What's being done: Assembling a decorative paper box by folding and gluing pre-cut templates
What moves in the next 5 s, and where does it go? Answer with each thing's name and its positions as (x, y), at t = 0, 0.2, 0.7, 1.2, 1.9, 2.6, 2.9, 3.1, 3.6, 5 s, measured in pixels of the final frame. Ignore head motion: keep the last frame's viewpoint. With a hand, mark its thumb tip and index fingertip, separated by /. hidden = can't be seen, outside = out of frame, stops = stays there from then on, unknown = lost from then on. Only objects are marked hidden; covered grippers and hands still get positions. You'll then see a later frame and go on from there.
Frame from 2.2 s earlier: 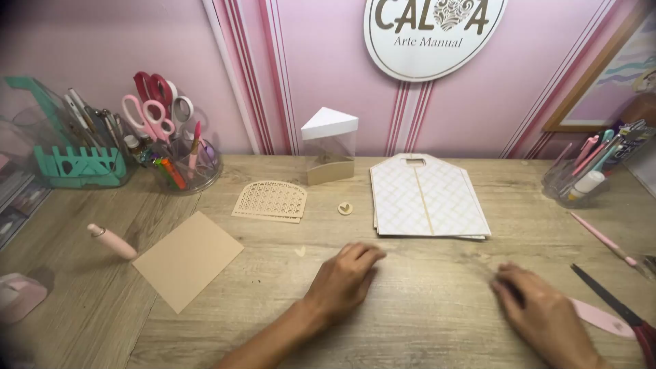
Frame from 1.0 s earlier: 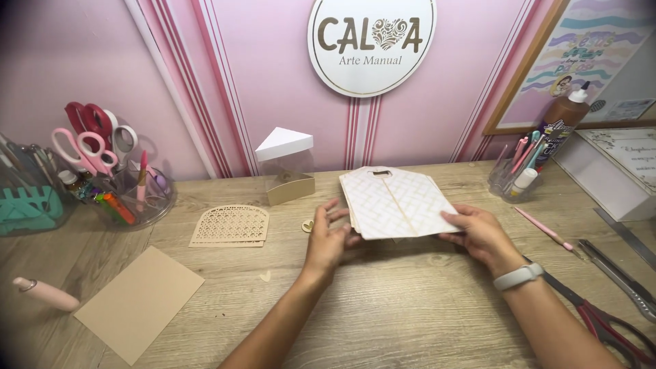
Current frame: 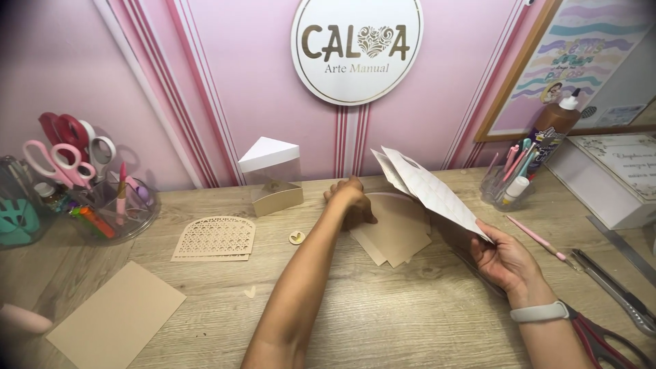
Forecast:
stack of white plaid paper templates: (430, 193) (431, 193) (417, 207) (394, 204) stops
stack of tan fan-shaped templates: (394, 229) (395, 240) (357, 313) (336, 338) (353, 302) (397, 238) stops
single tan fan-shaped template: hidden hidden hidden hidden hidden (330, 347) (327, 347) (327, 347) (334, 346) (346, 360)
tan lattice paper panel: (214, 237) (214, 237) (214, 237) (214, 237) (214, 237) (214, 237) (214, 237) (215, 237) (244, 223) (332, 325)
left hand: (380, 223)/(353, 185) (376, 231)/(358, 208) (328, 291)/(327, 264) (301, 299)/(294, 289) (307, 295)/(297, 258) (294, 337)/(284, 303) (215, 253)/(199, 233) (214, 239)/(187, 214) (221, 224)/(211, 205) (301, 368)/(291, 322)
right hand: (477, 223)/(470, 218) (477, 224)/(470, 219) (462, 225)/(469, 225) (409, 268)/(409, 251) (386, 294)/(384, 272) (421, 242)/(432, 212) (416, 245)/(426, 212) (378, 322)/(372, 289) outside/(347, 351) (370, 329)/(370, 304)

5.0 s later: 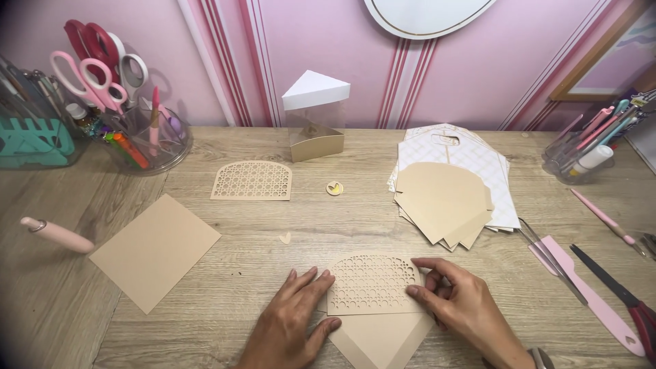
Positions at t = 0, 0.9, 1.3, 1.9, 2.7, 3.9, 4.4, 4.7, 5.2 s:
tan lattice paper panel: (374, 284) (373, 283) (374, 282) (380, 285) (399, 291) (402, 292) (402, 297) (403, 297) (418, 292)
small white glue bottle with yellow tip: (592, 159) (592, 159) (592, 159) (592, 159) (592, 159) (458, 242) (449, 237) (457, 241) (489, 213)
left hand: (338, 321)/(330, 276) (338, 324)/(324, 269) (339, 324)/(327, 267) (342, 323)/(330, 268) (378, 317)/(382, 234) (391, 307)/(404, 233) (406, 328)/(406, 241) (403, 315)/(411, 243) (412, 306)/(418, 227)
right hand: (411, 292)/(411, 266) (410, 293)/(411, 262) (413, 291)/(411, 263) (413, 289)/(415, 255) (488, 243)/(494, 225) (428, 282)/(449, 227) (421, 274)/(439, 223) (426, 275)/(447, 226) (439, 264)/(479, 196)

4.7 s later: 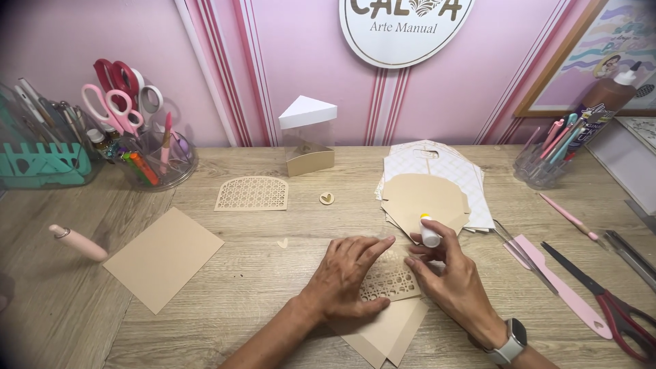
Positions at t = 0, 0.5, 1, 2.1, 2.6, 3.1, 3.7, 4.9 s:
tan lattice paper panel: (382, 279) (386, 258) (333, 248) (341, 253) (346, 258) (353, 272) (353, 271) (355, 265)
small white glue bottle with yellow tip: (429, 233) (443, 198) (425, 287) (387, 287) (375, 268) (362, 248) (373, 222) (395, 215)
left hand: (387, 303)/(391, 237) (391, 289)/(390, 214) (324, 272)/(326, 197) (333, 280)/(338, 205) (341, 290)/(348, 209) (349, 299)/(356, 215) (350, 299)/(357, 225) (343, 295)/(353, 213)
right hand: (406, 266)/(422, 222) (409, 246)/(438, 187) (420, 293)/(428, 277) (379, 293)/(379, 283) (368, 275)/(368, 264) (354, 256)/(357, 240) (364, 228)/(371, 217) (389, 215)/(392, 217)

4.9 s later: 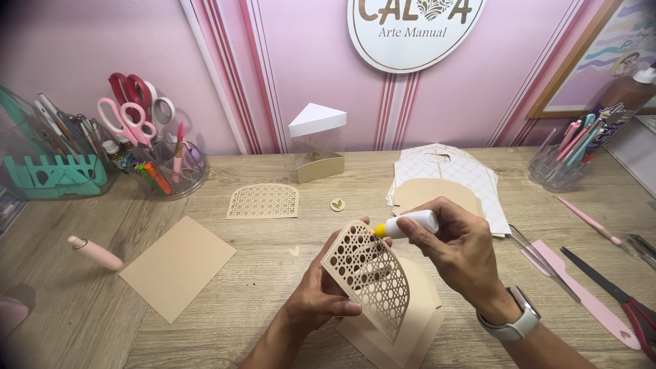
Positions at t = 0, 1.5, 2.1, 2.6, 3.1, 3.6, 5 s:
tan lattice paper panel: (369, 277) (349, 259) (348, 256) (354, 265) (355, 269) stops
small white glue bottle with yellow tip: (409, 224) (431, 271) (419, 313) (443, 271) (416, 276) (413, 269) (398, 256)
left hand: (359, 309)/(366, 223) (342, 289)/(341, 206) (340, 287)/(339, 205) (344, 295)/(348, 211) (346, 299)/(350, 214) (347, 299)/(351, 214) (351, 305)/(357, 218)
right hand: (403, 226)/(406, 227) (426, 271)/(427, 272) (413, 317)/(411, 308) (440, 271)/(441, 264) (408, 280)/(412, 270) (405, 273)/(410, 264) (389, 260)/(396, 252)

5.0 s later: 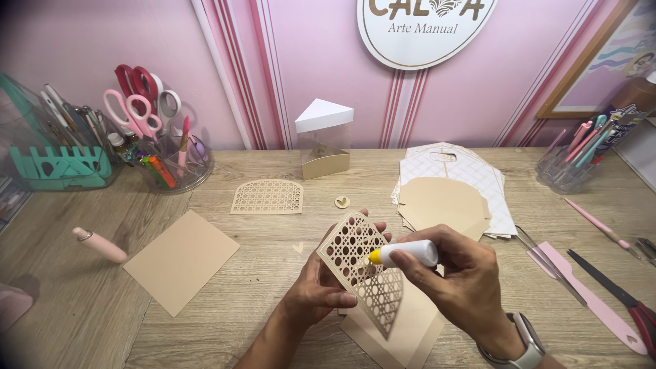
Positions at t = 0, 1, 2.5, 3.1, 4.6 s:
tan lattice paper panel: (363, 270) (367, 272) (366, 272) (374, 280) (388, 264)
small white glue bottle with yellow tip: (405, 254) (397, 241) (415, 237) (413, 213) (429, 208)
left hand: (356, 303)/(363, 215) (359, 301)/(364, 217) (356, 300)/(364, 214) (361, 318)/(391, 234) (364, 252)/(362, 242)
right hand: (395, 258)/(403, 250) (386, 243)/(389, 233) (409, 252)/(419, 225) (392, 279)/(409, 194) (398, 262)/(429, 191)

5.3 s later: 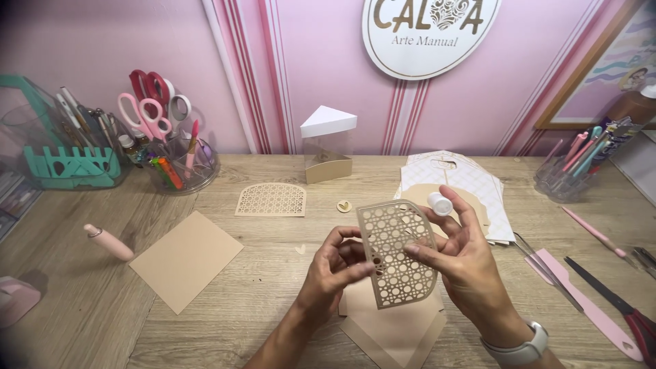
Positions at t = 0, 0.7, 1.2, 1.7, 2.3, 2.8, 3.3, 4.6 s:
tan lattice paper panel: (398, 253) (401, 244) (396, 250) (463, 229) (498, 208) (401, 258) (388, 259) (384, 265)
small white glue bottle with yellow tip: (440, 203) (447, 196) (442, 189) (533, 189) (570, 169) (432, 184) (526, 197) (440, 331)
left hand: (371, 268)/(365, 239) (387, 270)/(375, 247) (353, 259)/(362, 234) (375, 328)/(358, 251) (363, 283)/(366, 268) (385, 271)/(376, 228) (384, 264)/(383, 264) (383, 272)/(383, 262)
right hand: (412, 251)/(442, 188) (412, 243)/(451, 180) (414, 250)/(446, 173) (476, 239)/(542, 171) (515, 216)/(582, 150) (408, 249)/(426, 166) (501, 210)/(533, 184) (425, 325)/(434, 315)

